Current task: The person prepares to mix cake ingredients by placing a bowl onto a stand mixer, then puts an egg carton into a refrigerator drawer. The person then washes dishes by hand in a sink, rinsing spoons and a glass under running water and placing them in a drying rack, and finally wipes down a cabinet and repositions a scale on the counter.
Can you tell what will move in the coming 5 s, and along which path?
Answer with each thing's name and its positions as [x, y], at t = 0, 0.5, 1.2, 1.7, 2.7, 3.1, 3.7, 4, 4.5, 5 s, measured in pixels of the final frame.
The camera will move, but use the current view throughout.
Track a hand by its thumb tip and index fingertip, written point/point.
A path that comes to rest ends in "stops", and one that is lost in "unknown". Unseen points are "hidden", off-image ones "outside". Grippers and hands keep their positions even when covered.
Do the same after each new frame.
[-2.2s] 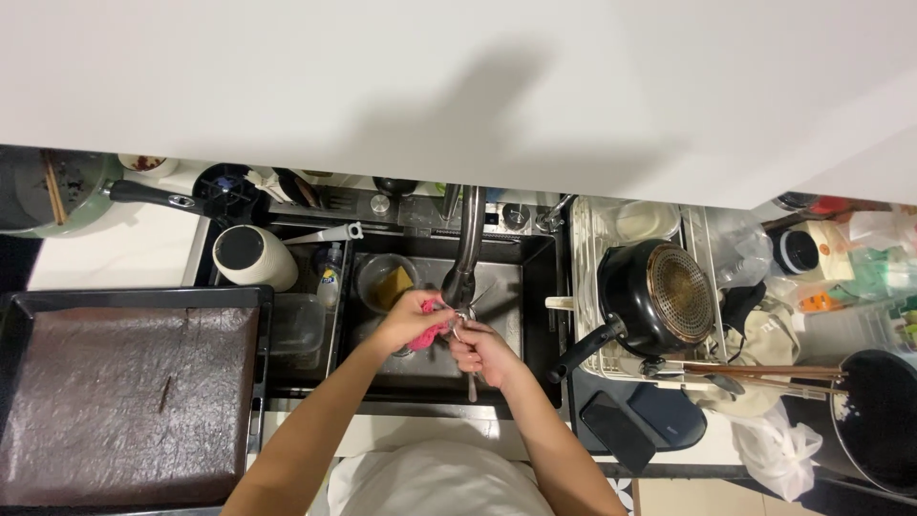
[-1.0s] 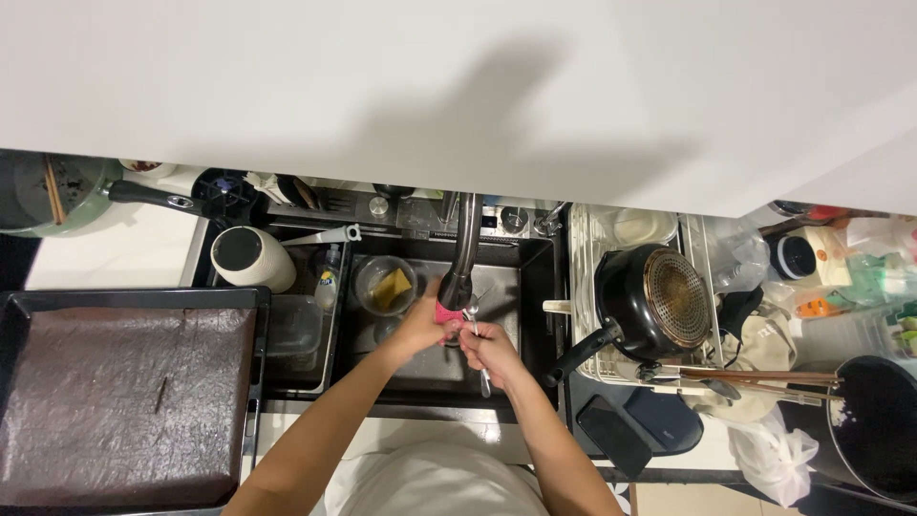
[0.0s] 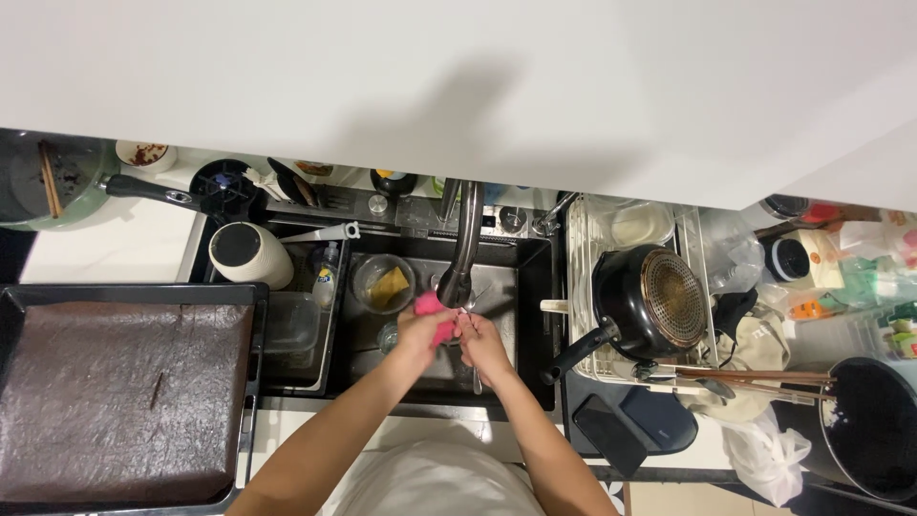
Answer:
pink dishcloth: [434, 314] [436, 305] [437, 308] [430, 312] [385, 371] [423, 327] [462, 338] [472, 314] [461, 319] [394, 283]
metal spoons: [473, 348] [477, 359] [465, 357] [470, 325] [480, 351] [453, 359] [474, 332] [486, 315] [479, 315] [471, 348]
small clear drinking glass: [388, 338] [388, 338] [388, 338] [388, 338] [391, 344] [454, 327] [461, 335] [467, 320] stops
left hand: [452, 310]/[445, 301] [448, 312]/[447, 297] [441, 313]/[439, 304] [449, 312]/[435, 303] [387, 337]/[381, 336] [451, 315]/[423, 292] [446, 340]/[456, 333] [456, 344]/[468, 334] [466, 308]/[463, 312] [411, 286]/[394, 263]
right hand: [463, 316]/[459, 333] [459, 332]/[459, 350] [457, 331]/[457, 328] [455, 324]/[457, 321] [474, 317]/[456, 341] [471, 306]/[449, 323] [463, 306]/[455, 320] [474, 289]/[470, 297] [470, 296]/[468, 302] [483, 305]/[464, 311]

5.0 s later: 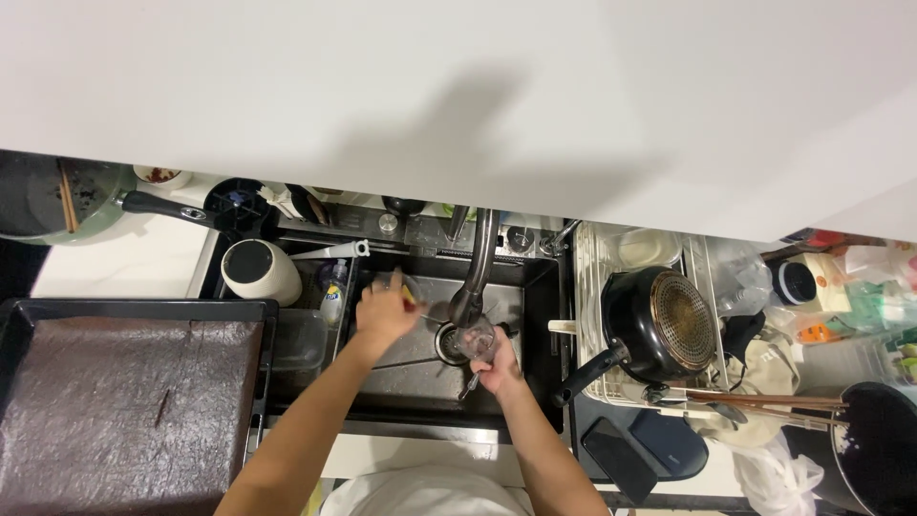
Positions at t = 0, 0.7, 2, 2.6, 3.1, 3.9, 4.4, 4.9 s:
pink dishcloth: [407, 302] [391, 317] stops
metal spoons: [480, 368] [467, 365] [458, 367] [458, 361] [436, 371] [459, 338] hidden hidden
small clear drinking glass: [477, 341] [468, 349] [396, 373] stops
left hand: [423, 306]/[406, 283] [484, 330]/[469, 332] [455, 309]/[451, 301] [476, 324]/[483, 301] [447, 341]/[447, 358] [461, 313]/[455, 299] [457, 302]/[459, 294] [464, 312]/[461, 307]
right hand: [492, 325]/[473, 331] [475, 324]/[460, 334] [439, 335]/[434, 329] [449, 325]/[446, 326] [439, 315]/[439, 312] [460, 307]/[447, 302] [463, 305]/[445, 306] [470, 306]/[449, 303]

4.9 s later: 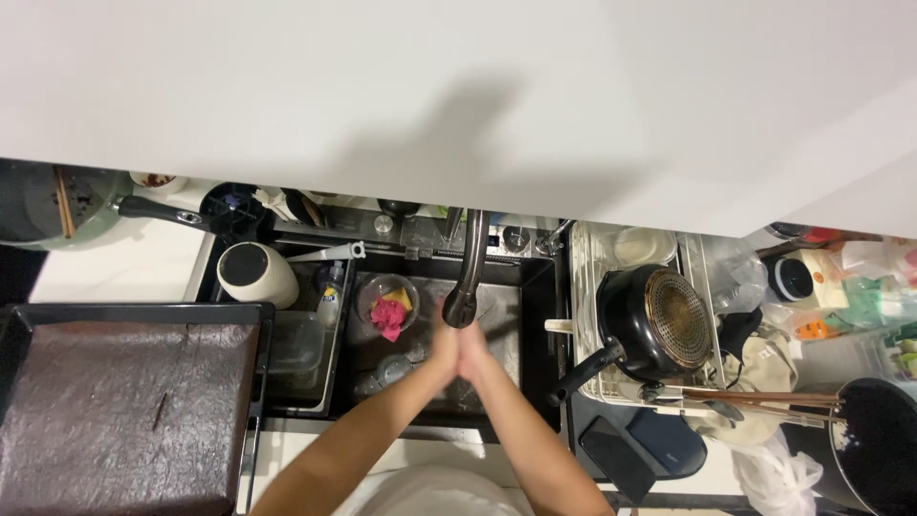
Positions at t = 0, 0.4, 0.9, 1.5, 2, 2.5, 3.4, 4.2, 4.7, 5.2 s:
metal spoons: hidden hidden [451, 331] [452, 349] [523, 317] [658, 333] [660, 388] stops
small clear drinking glass: [393, 371] [393, 371] [393, 371] [393, 371] [413, 357] [434, 343] [431, 334] [449, 339] stops
left hand: [460, 309]/[458, 304] [446, 308]/[454, 301] [467, 321]/[451, 318] [468, 366]/[474, 351] [570, 330]/[549, 320] [713, 346]/[694, 338] [402, 240]/[400, 247] [463, 340]/[451, 331] [462, 316]/[464, 333] [462, 318]/[451, 338]
right hand: [466, 302]/[445, 299] [453, 305]/[435, 307] [479, 302]/[455, 302] [435, 356]/[425, 348] [407, 361]/[409, 349] [419, 355]/[437, 338] [414, 356]/[433, 314] [434, 345]/[445, 316] [437, 354]/[445, 329] [426, 353]/[439, 314]

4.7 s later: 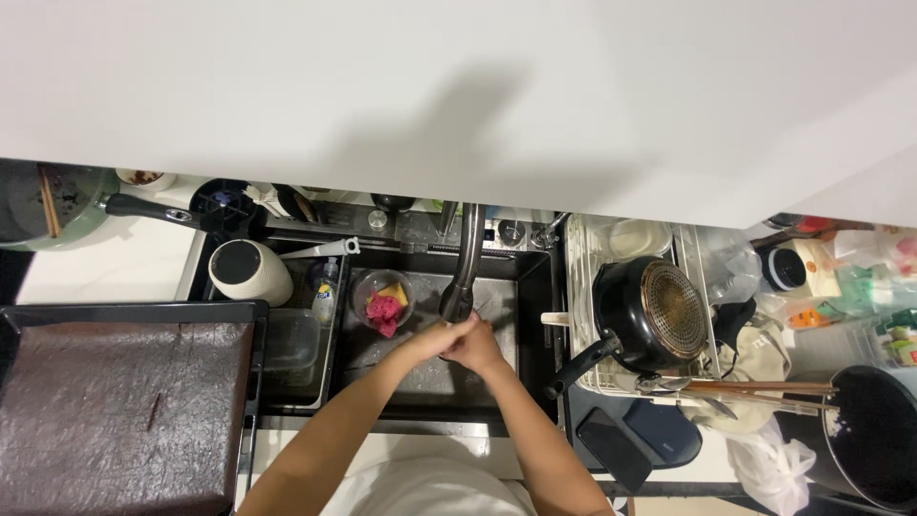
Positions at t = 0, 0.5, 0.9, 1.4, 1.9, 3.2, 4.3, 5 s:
small clear drinking glass: [456, 344] [454, 340] [458, 339] [454, 335] [443, 338] [461, 335] [462, 361] [567, 281]
left hand: [467, 315]/[470, 331] [468, 317]/[456, 338] [480, 336]/[469, 339] [454, 322]/[460, 331] [440, 318]/[451, 326] [473, 356]/[475, 330] [474, 339]/[470, 345] [569, 330]/[573, 292]
right hand: [443, 354]/[451, 328] [432, 353]/[445, 313] [439, 354]/[449, 333] [441, 348]/[447, 332] [446, 312]/[444, 326] [463, 312]/[450, 321] [468, 357]/[477, 348] [519, 387]/[522, 369]

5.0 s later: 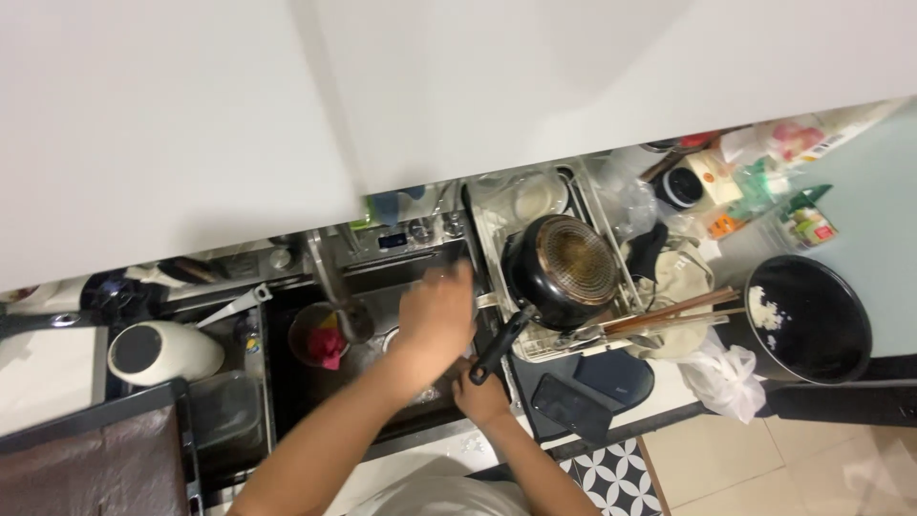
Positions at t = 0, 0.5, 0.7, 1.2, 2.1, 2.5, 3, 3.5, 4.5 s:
small clear drinking glass: [449, 269] [610, 179] [600, 184] [577, 195] stops
blue hand towel: [394, 202] [394, 202] [394, 202] [394, 202] [394, 202] [394, 202] [384, 177] [362, 315] [414, 253]
left hand: [460, 317]/[454, 280] [595, 206]/[606, 171] [598, 204]/[597, 174] [599, 223]/[601, 189] [306, 316]/[317, 307] [300, 346]/[289, 339] [261, 301]/[262, 296] [316, 307]/[282, 222] [468, 300]/[388, 217]
right hand: [458, 381]/[458, 361] [455, 379]/[458, 378] [456, 379]/[455, 376] [449, 376]/[449, 366] [396, 337]/[384, 334] [342, 128]/[343, 117] [383, 129]/[404, 107] [328, 328]/[313, 276] [408, 241]/[370, 240]

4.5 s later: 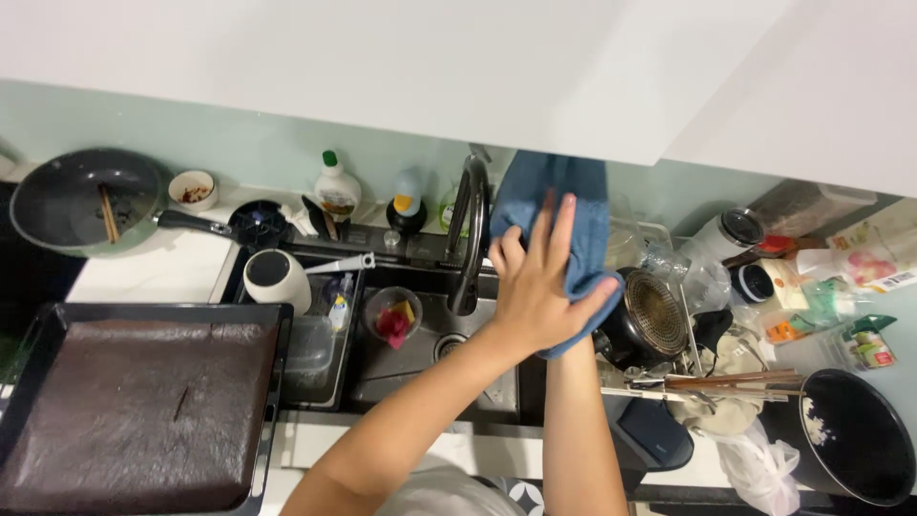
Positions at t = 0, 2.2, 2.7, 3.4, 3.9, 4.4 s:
right hand: [560, 233]/[521, 226] outside outside outside outside outside

